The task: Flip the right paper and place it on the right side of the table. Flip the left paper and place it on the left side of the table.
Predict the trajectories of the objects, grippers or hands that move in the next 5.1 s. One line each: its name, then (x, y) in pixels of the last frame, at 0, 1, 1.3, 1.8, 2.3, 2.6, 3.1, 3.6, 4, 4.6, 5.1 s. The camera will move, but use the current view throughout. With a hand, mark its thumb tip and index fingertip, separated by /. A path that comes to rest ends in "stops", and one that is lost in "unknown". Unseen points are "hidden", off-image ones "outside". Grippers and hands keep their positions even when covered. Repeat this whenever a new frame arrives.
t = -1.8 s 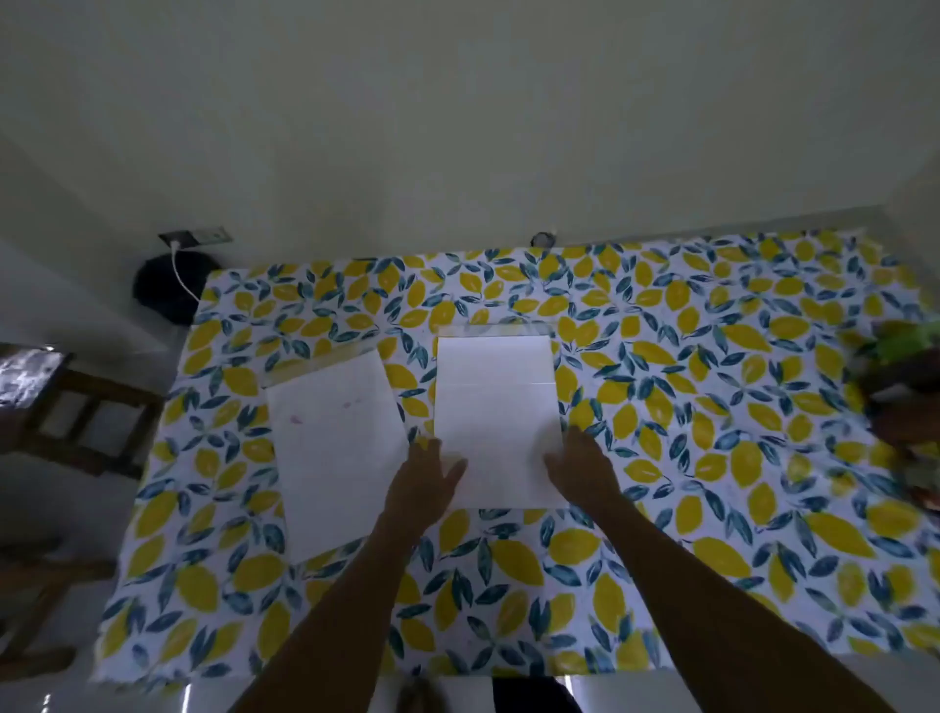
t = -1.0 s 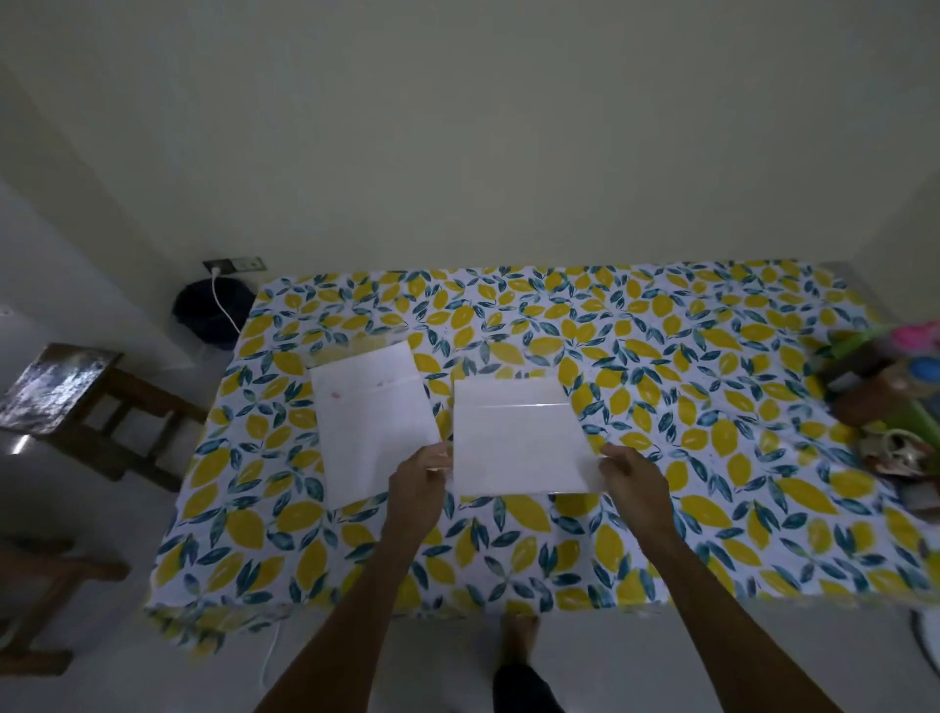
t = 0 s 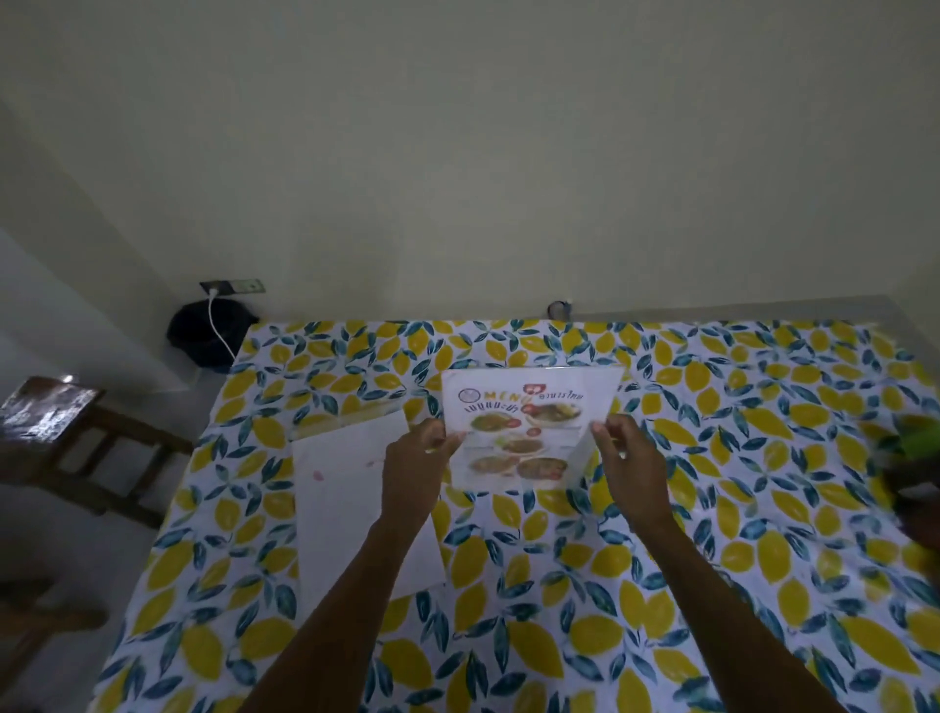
Chinese food menu stand: (357, 507) (357, 507) (357, 507) (357, 507) (354, 508) (331, 530) (272, 601) (277, 488) (319, 436) (324, 429) (320, 428)
left hand: (460, 434)/(451, 445) (453, 480)/(434, 462) (346, 573)/(330, 550) (283, 647)/(273, 625) (303, 563)/(289, 569) (227, 575)/(220, 601) (164, 643)/(175, 621) (188, 486)/(183, 495) (275, 484)/(277, 485) (278, 481)/(276, 481) (282, 496)/(270, 477)
right hand: (598, 426)/(604, 446) (572, 471)/(587, 466) (488, 539)/(507, 524) (416, 565)/(420, 580) (417, 545)/(430, 547) (413, 572)/(407, 569) (359, 665)/(348, 632) (352, 478)/(359, 488) (384, 457)/(387, 466) (390, 463)/(394, 471) (387, 471)/(393, 483)

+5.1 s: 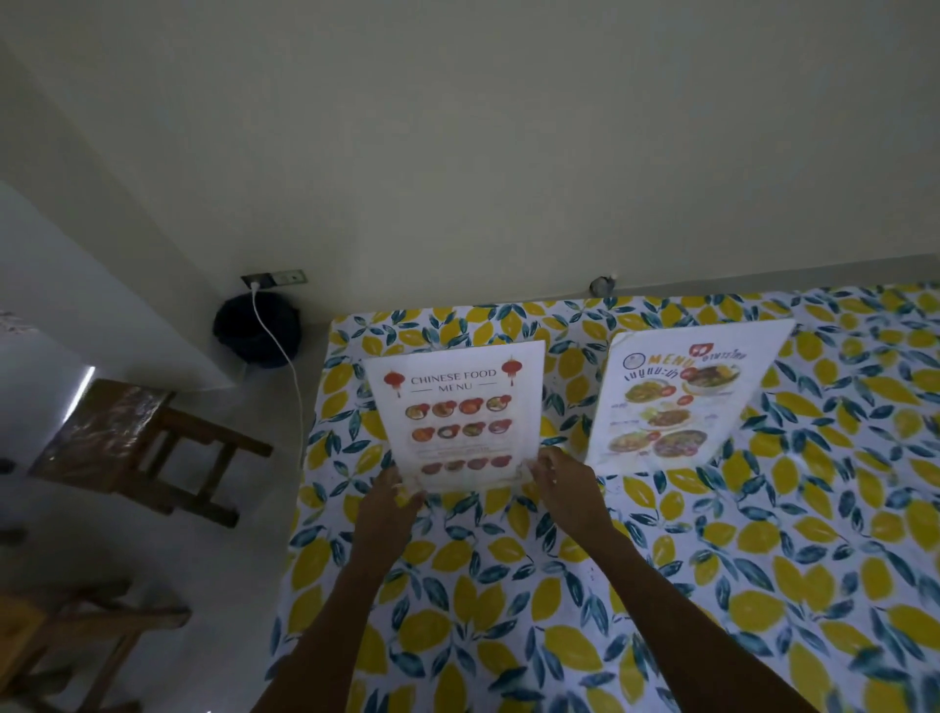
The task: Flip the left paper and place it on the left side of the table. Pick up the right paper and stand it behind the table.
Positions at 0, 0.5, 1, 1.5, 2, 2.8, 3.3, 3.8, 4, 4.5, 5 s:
Thai food menu stand: (677, 398) (677, 398) (677, 398) (671, 399) (708, 416) outside outside outside outside outside outside
left hand: (425, 490)/(404, 471) (468, 547)/(432, 506) (599, 521)/(556, 479) (622, 436)/(588, 430) (631, 455)/(620, 461) outside outside outside outside outside outside/(932, 343)
right hand: (533, 460)/(538, 471) (584, 535)/(589, 497) (724, 531)/(730, 493) (729, 444)/(729, 426) (765, 447)/(782, 457) outside outside outside outside outside outside

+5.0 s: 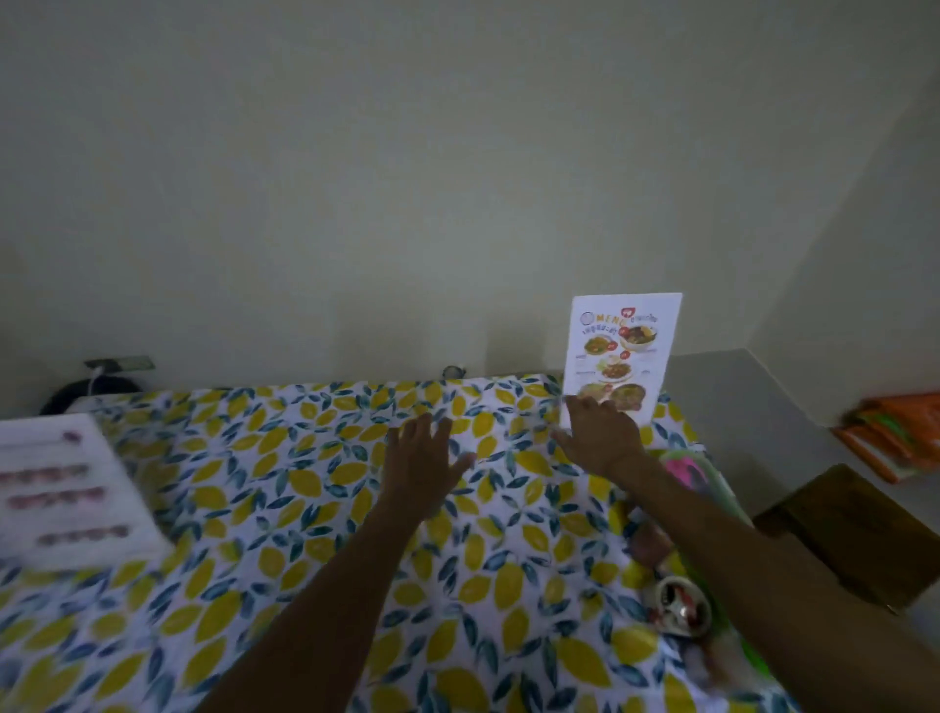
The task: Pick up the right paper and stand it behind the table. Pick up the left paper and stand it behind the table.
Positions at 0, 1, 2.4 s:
Chinese food menu stand: (62, 492) (62, 492) (72, 373)
left hand: (473, 452)/(446, 417) outside (3, 385)/(2, 379)
right hand: (553, 429)/(572, 404) (129, 548)/(173, 504) (109, 395)/(122, 397)

